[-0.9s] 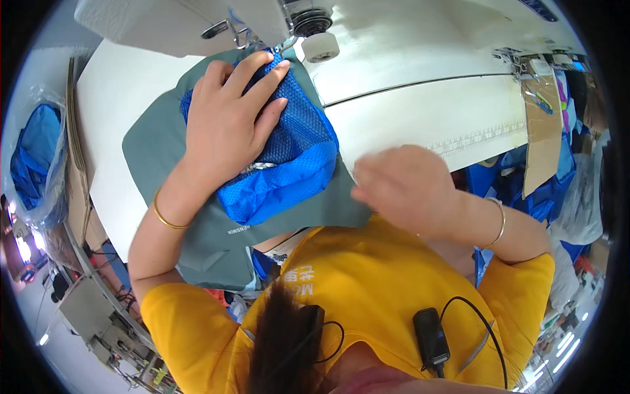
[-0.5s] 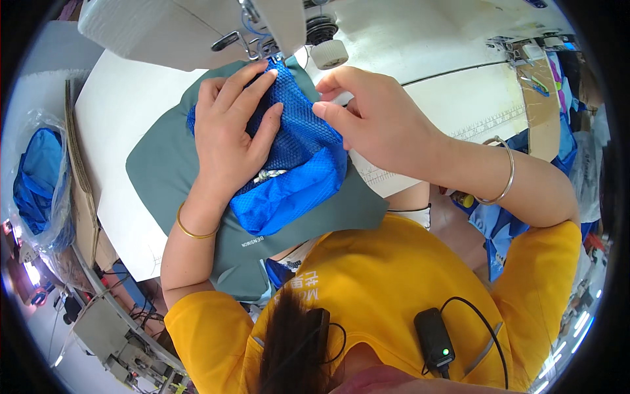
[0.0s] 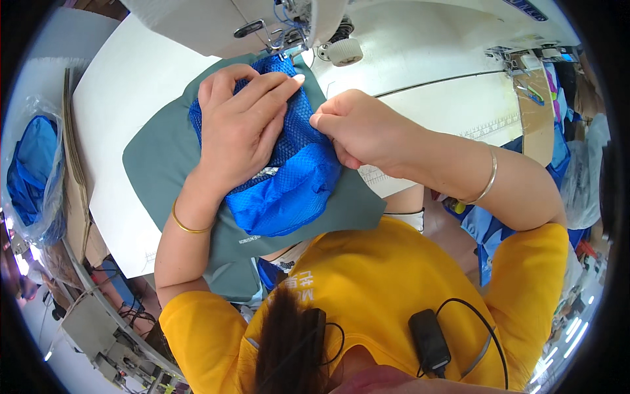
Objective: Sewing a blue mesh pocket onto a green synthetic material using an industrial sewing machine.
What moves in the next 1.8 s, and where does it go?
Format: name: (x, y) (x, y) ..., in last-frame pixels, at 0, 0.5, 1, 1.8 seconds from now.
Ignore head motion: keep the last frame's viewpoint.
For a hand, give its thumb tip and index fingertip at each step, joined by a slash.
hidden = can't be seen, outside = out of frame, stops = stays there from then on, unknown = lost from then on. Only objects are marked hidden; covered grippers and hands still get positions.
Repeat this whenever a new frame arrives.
left hand: (281, 106)/(297, 83) (291, 128)/(303, 93) (294, 130)/(305, 93) (292, 128)/(299, 90)
right hand: (306, 119)/(322, 145) (347, 179)/(354, 175) (319, 146)/(333, 168) (340, 159)/(322, 128)

